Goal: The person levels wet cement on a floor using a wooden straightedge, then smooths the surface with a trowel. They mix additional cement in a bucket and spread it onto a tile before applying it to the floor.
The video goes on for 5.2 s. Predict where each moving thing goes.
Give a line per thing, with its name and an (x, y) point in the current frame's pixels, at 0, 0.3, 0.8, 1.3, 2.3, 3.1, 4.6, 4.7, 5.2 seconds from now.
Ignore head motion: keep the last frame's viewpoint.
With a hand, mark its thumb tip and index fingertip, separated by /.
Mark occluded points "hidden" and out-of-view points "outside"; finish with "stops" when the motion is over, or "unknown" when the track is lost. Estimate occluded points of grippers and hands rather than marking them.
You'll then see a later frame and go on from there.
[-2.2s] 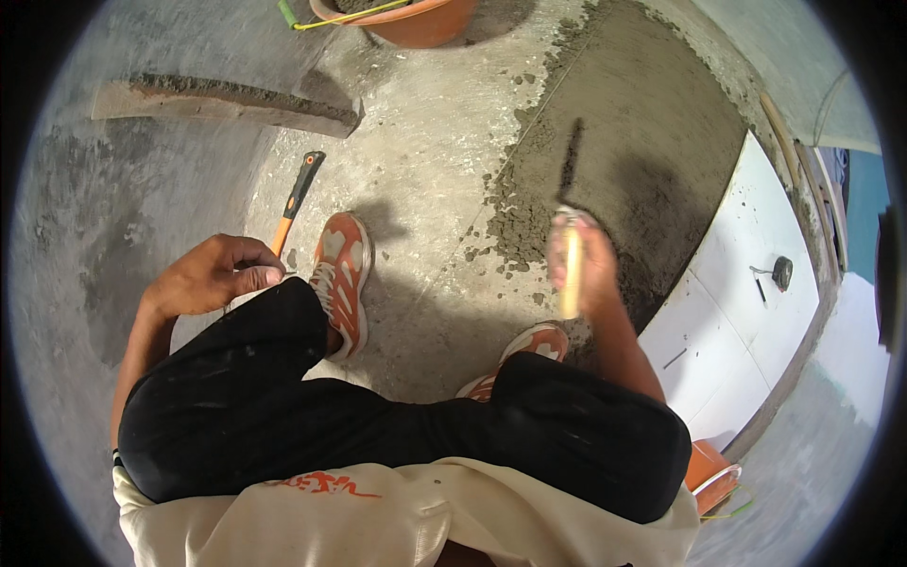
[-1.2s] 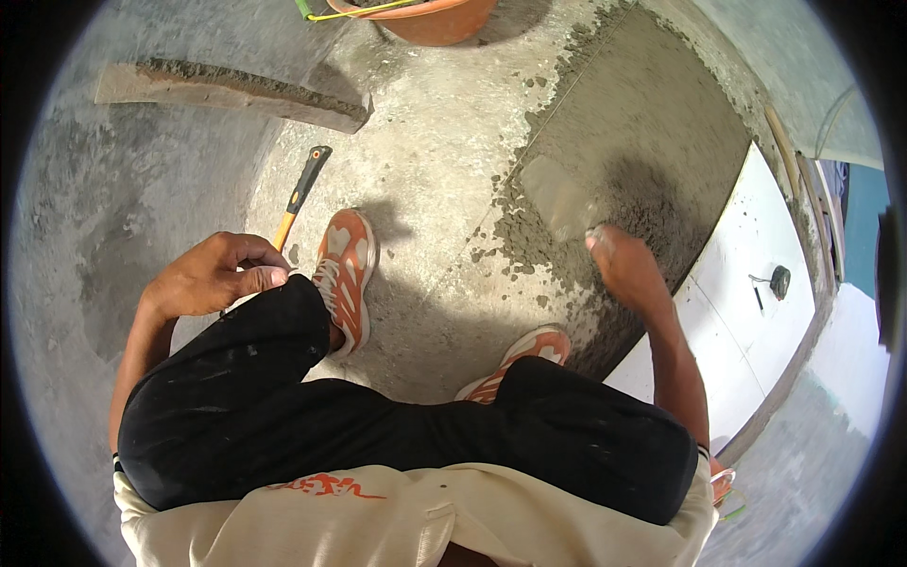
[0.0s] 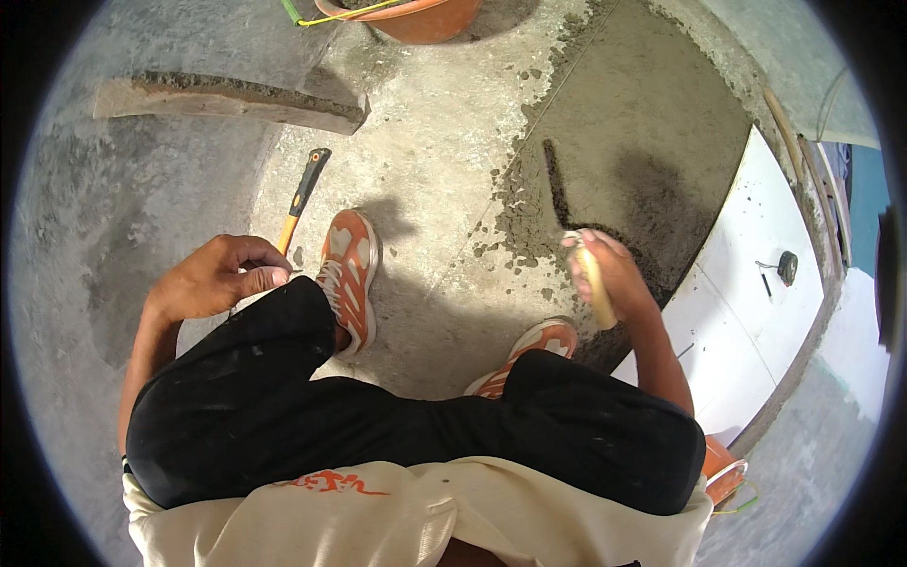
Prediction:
wooden-handled steel trowel: (567, 227) (577, 197) (583, 196) (635, 142) (700, 99) (726, 139) (769, 185) (787, 175) (711, 320)
left hand: (291, 276)/(288, 272) (287, 278)/(282, 273) (299, 268)/(295, 265) (291, 274)/(288, 267) (294, 263)/(290, 266) (300, 252)/(292, 255) (335, 232)/(319, 239) (330, 234)/(315, 240) (348, 207)/(336, 214)
right hand: (591, 234)/(572, 246) (586, 235)/(598, 222) (599, 228)/(613, 223) (634, 175)/(648, 172) (699, 98)/(697, 110) (722, 137)/(724, 147) (774, 198)/(769, 214) (785, 184)/(779, 199) (704, 346)/(709, 344)

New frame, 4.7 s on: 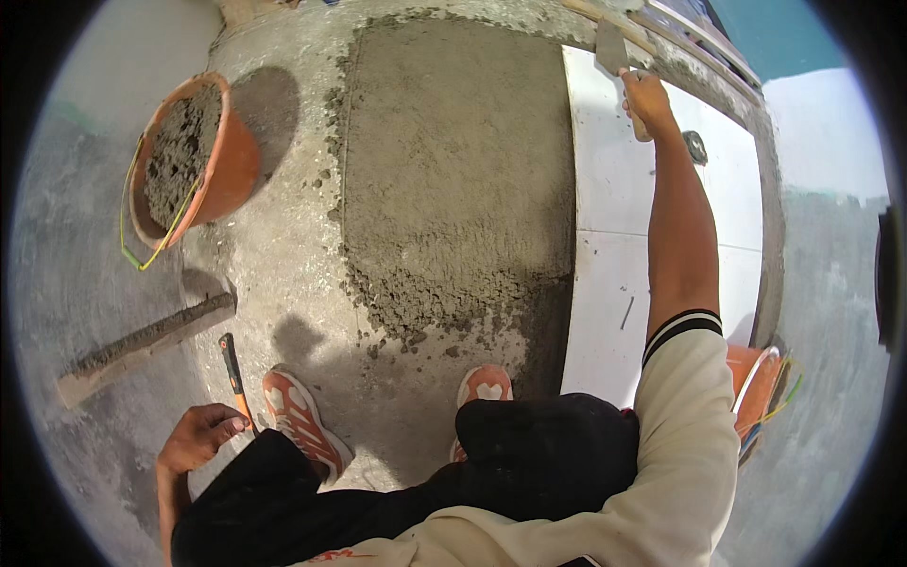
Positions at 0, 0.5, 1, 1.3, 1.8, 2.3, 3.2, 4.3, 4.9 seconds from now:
wooden-handled steel trowel: (618, 62) (631, 260) (647, 285) (654, 247) (639, 231) (735, 259) (657, 268) (468, 353) (531, 357)
small metal nail: (626, 312) (626, 312) (625, 314) (586, 355) stops
left hand: (241, 420)/(241, 423) (236, 399)/(238, 402) (243, 398)/(244, 399) (243, 402)/(243, 404) (253, 390)/(251, 394) (256, 379)/(255, 385) (253, 377)/(253, 385) (207, 326)/(199, 329) (370, 331)/(359, 300)
right hand: (621, 73)/(626, 92) (638, 289)/(644, 281) (650, 315)/(657, 307) (659, 285)/(669, 272) (656, 260)/(658, 247) (736, 290)/(741, 279) (654, 305)/(664, 295) (475, 398)/(480, 371) (514, 407)/(525, 397)

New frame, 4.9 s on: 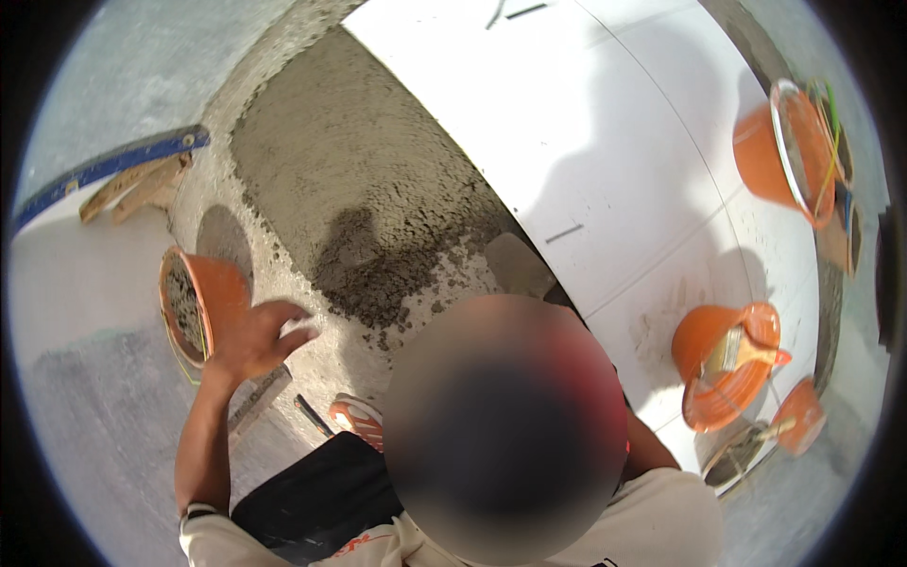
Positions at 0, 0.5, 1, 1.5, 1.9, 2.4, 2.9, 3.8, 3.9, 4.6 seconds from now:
wooden-handled steel trowel: (522, 269) (519, 277) (532, 296) stops
left hand: (310, 332)/(302, 316) (482, 173)/(467, 146) (496, 186)/(478, 138) (505, 187)/(486, 146) (499, 182)/(476, 140) (419, 208)/(421, 178) (255, 426)/(253, 415) (172, 468)/(173, 446) (171, 466)/(172, 445) (177, 456)/(177, 439)
right hand: (534, 327)/(544, 310) (540, 308)/(545, 300) (528, 125)/(533, 144) (548, 135)/(550, 154) (549, 132)/(554, 154) (542, 120)/(547, 141) (497, 315)/(502, 305) (407, 502)/(448, 481) (407, 502)/(447, 481) (410, 495)/(444, 476)

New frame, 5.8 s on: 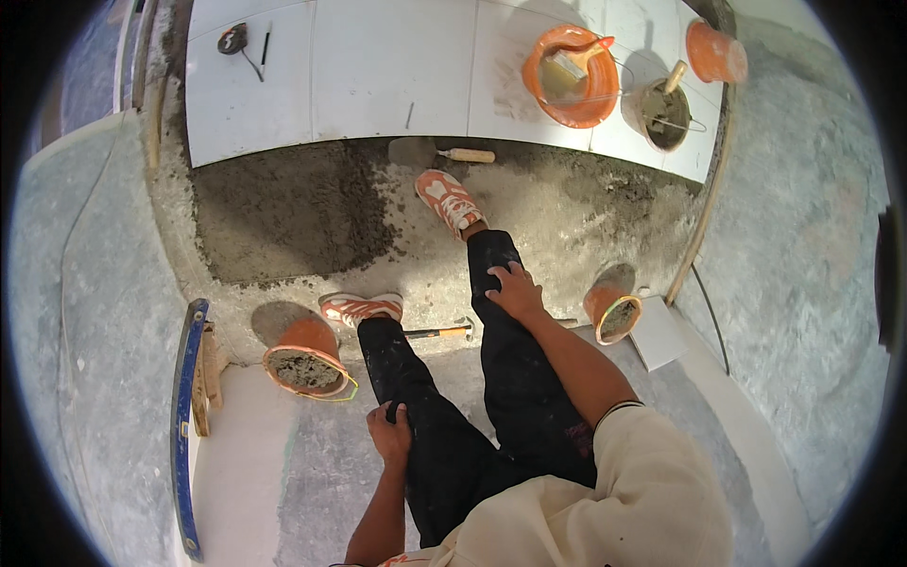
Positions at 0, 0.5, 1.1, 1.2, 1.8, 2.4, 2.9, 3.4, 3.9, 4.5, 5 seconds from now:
left hand: (403, 407)/(389, 403) (418, 406)/(404, 402) (438, 399)/(424, 393) (437, 397)/(423, 391) (439, 381)/(416, 375) (362, 396)/(362, 394) (353, 427)/(343, 410) (396, 414)/(386, 398) (479, 422)/(452, 410) (572, 420)/(551, 411) (647, 319)/(635, 302)
right hand: (490, 297)/(495, 272) (499, 294)/(504, 264) (497, 282)/(506, 251) (498, 285)/(505, 254) (514, 268)/(521, 239) (549, 299)/(555, 291) (512, 423)/(515, 417) (576, 409)/(573, 403) (637, 370)/(638, 372) (643, 353)/(644, 367) (651, 342)/(648, 347)

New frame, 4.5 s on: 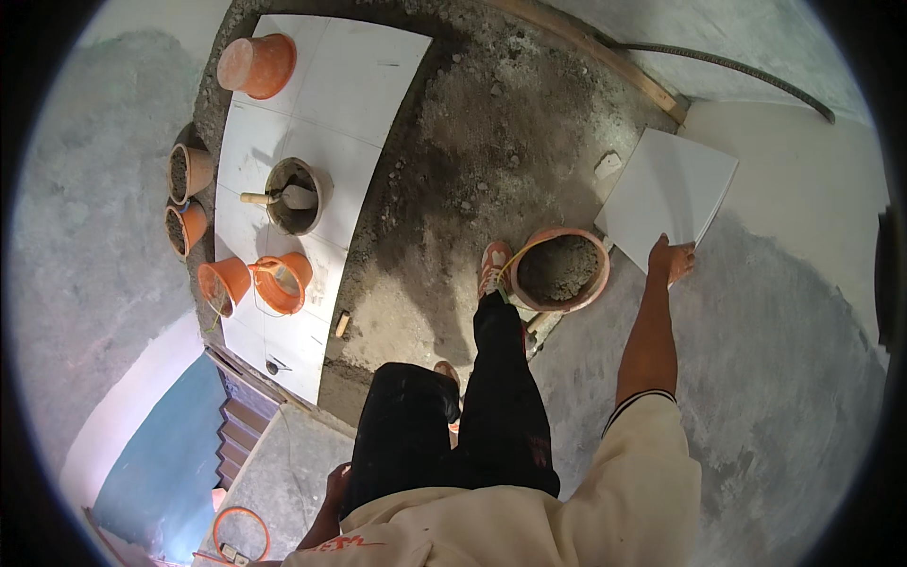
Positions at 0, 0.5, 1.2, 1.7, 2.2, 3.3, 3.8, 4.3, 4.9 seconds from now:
white square tile with brown back: (666, 198) (660, 186) (494, 54) (188, 106) (196, 76) (245, 65) (257, 62) (243, 135) (243, 135)
left hand: (353, 467)/(352, 462) (341, 388)/(339, 380) (455, 71)/(447, 85) (197, 110)/(213, 116) (154, 102)/(172, 108) (256, 112)/(269, 108) (292, 210)/(303, 213) (320, 176)/(327, 173) (275, 174)/(277, 167)
right hand: (663, 236)/(694, 246) (656, 211)/(676, 211) (564, 94)/(562, 80) (222, 59)/(222, 56) (225, 14)/(242, 10) (239, 17)/(253, 12) (240, 12)/outside (235, 195)/(241, 192) (293, 272)/(298, 269)

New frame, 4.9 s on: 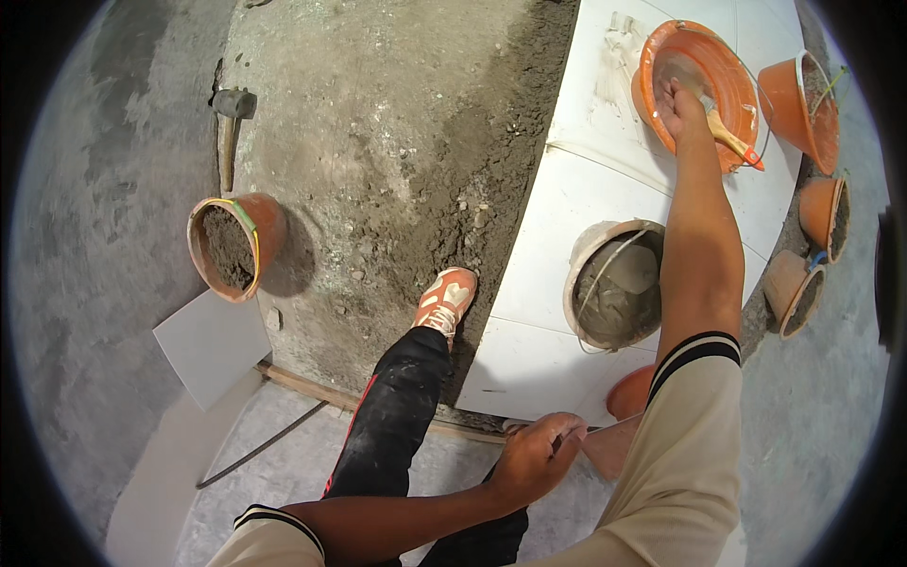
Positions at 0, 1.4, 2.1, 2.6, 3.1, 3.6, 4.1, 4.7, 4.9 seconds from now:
cement-coated mixing bucket: (619, 285) (619, 285) (619, 285) (625, 280) (623, 278) (605, 286) (602, 296) (595, 305) (593, 307)
wooden-handled mixing trowel: (638, 269) (638, 269) (638, 269) (642, 276) (629, 302) (635, 341) (617, 336) (586, 346) (591, 355)
left hand: (580, 433)/(580, 428) (573, 411)/(577, 410) (563, 376)/(564, 376) (596, 270)/(568, 241) (581, 256)/(574, 240) (556, 269)/(559, 261) (566, 271)/(566, 258) (550, 296)/(550, 275) (546, 299)/(547, 278)
right hand: (675, 79)/(665, 78) (690, 94)/(681, 89) (697, 254)/(695, 273) (664, 306)/(685, 291) (631, 355)/(651, 346) (638, 364)/(657, 356) (610, 371)/(626, 361) (599, 371)/(584, 379) (609, 387)/(591, 396)

